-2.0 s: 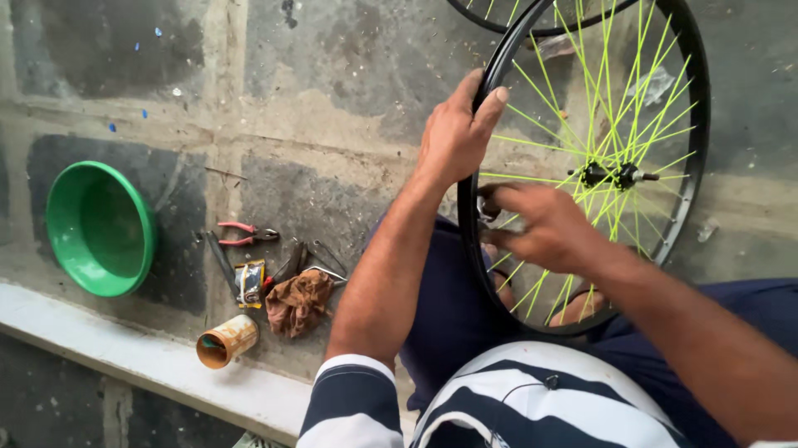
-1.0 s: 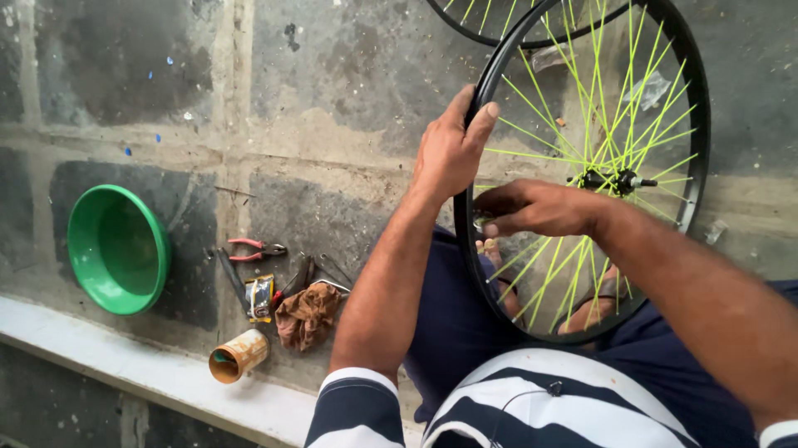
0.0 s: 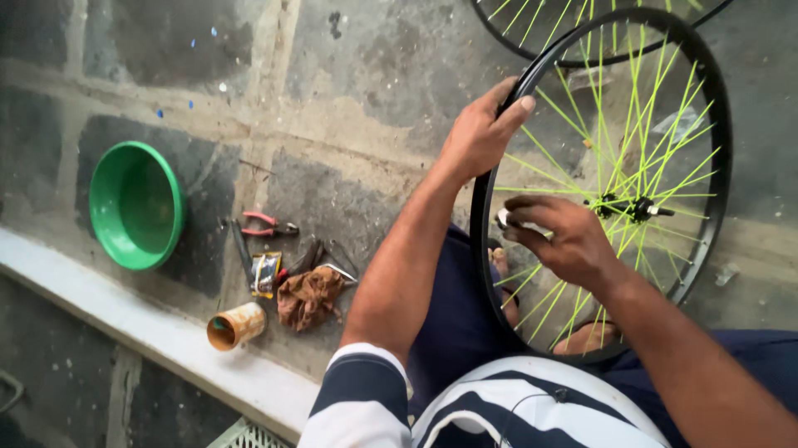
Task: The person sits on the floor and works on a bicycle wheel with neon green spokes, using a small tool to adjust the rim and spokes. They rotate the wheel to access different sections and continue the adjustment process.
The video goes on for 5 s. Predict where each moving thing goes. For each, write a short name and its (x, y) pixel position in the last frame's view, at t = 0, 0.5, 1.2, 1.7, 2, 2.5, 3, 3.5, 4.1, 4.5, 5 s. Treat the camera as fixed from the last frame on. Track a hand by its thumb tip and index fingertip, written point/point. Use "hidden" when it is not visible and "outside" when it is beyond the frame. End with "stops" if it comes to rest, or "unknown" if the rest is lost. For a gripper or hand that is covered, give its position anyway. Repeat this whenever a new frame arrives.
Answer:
left hand: (530, 104)/(518, 81) (532, 100)/(520, 82) (534, 87)/(526, 76) (534, 89)/(526, 75) (535, 87)/(524, 69) (534, 95)/(527, 77) stops
right hand: (508, 237)/(508, 219) (504, 237)/(492, 217) (490, 228)/(491, 205) (495, 226)/(498, 206) (497, 225)/(504, 206) (495, 238)/(483, 217) (494, 229)/(492, 201) (486, 229)/(497, 216) (498, 237)/(485, 214) (494, 227)/(500, 214) (499, 237)/(492, 212)

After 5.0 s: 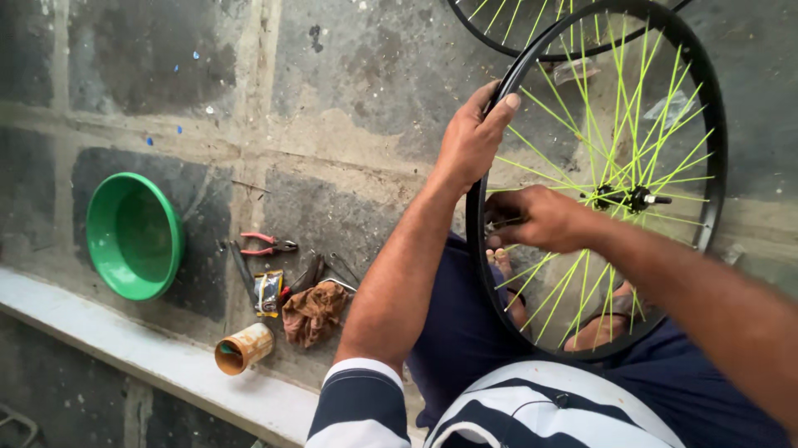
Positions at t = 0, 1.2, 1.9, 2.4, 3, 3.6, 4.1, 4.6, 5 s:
small metal spoke wrench: (494, 228) (497, 226) (531, 162) (491, 230) (499, 224) (496, 223) (493, 226) (494, 240) (490, 230)
left hand: (516, 96)/(510, 82) (515, 99)/(509, 86) (505, 127)/(481, 99) (513, 102)/(502, 80) (515, 92)/(500, 67) (513, 92)/(498, 71) (513, 94)/(499, 78) stops
right hand: (493, 238)/(486, 213) (495, 237)/(492, 217) (531, 176)/(533, 162) (498, 223)/(487, 212) (480, 229)/(487, 205) (491, 244)/(493, 224) (495, 240)/(485, 224) (504, 242)/(499, 220) (486, 246)/(484, 221)

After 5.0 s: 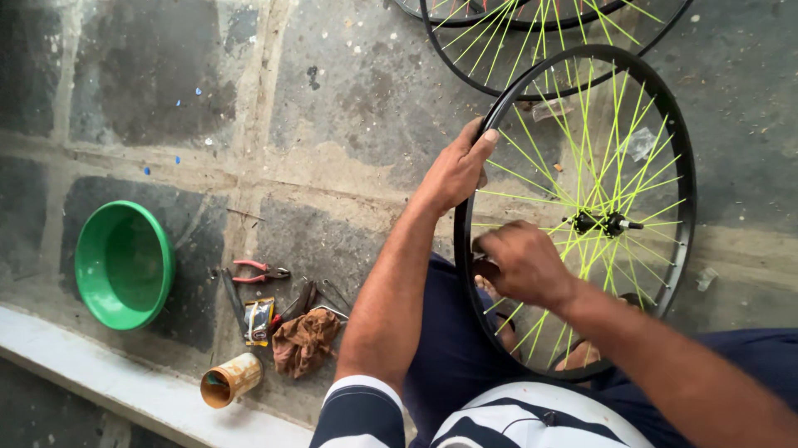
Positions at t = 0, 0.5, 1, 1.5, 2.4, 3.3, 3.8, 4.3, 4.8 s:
left hand: (495, 134)/(491, 122) (497, 133)/(496, 122) (497, 137)/(494, 123) (501, 133)/(496, 118) (499, 133)/(499, 122) (500, 133)/(484, 105) stops

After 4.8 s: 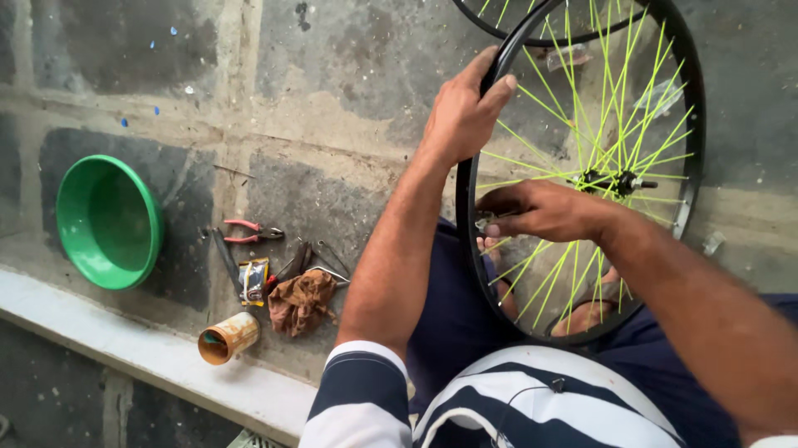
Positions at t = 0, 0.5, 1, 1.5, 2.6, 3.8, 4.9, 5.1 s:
right hand: (486, 239)/(478, 213) (497, 230)/(485, 202) (487, 229)/(490, 217) (487, 227)/(487, 204) (484, 231)/(479, 213) (493, 243)/(492, 225) (486, 228)/(485, 208) (484, 232)/(486, 225)

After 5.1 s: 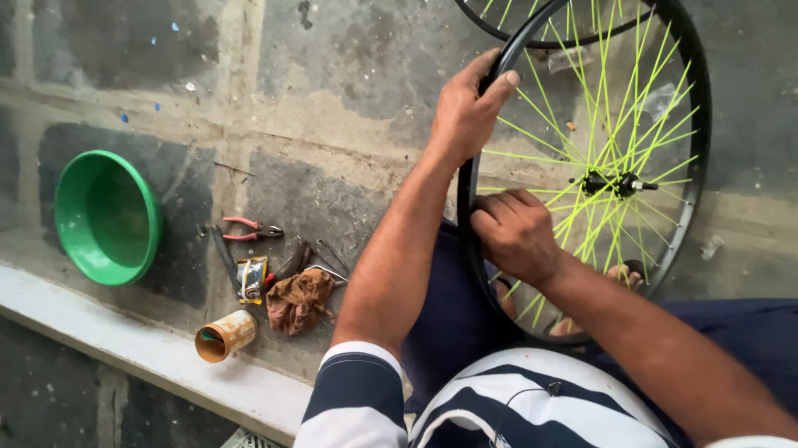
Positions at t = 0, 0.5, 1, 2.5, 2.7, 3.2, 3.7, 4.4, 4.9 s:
right hand: (482, 231)/(484, 225) (482, 240)/(482, 218) (488, 228)/(486, 211) (494, 223)/(483, 205) (489, 239)/(481, 215) (480, 224)/(486, 219) (483, 236)/(477, 212) stops

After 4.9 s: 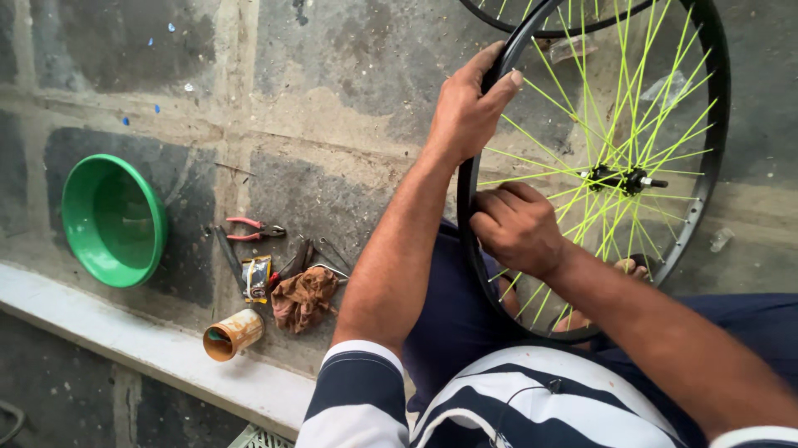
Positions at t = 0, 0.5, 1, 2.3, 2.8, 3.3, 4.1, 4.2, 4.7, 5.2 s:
small metal spoke wrench: (489, 216) (491, 214) hidden (514, 196) (491, 228) (488, 228) (484, 227) (482, 231) (485, 226) (488, 227)
left hand: (518, 76)/(500, 45) (516, 71)/(500, 42) (517, 66)/(500, 33) (492, 141)/(460, 103) (495, 88)/(478, 63) (500, 79)/(481, 52) (500, 79)/(485, 54) (501, 80)/(485, 54) (507, 75)/(490, 45) (507, 76)/(494, 47)
right hand: (476, 227)/(478, 216) (487, 233)/(479, 208) (477, 222)/(484, 212) (517, 208)/(514, 186) (494, 246)/(492, 229) (486, 238)/(485, 229) (480, 243)/(476, 225) (483, 238)/(485, 222) (489, 239)/(482, 218) (493, 225)/(486, 210)

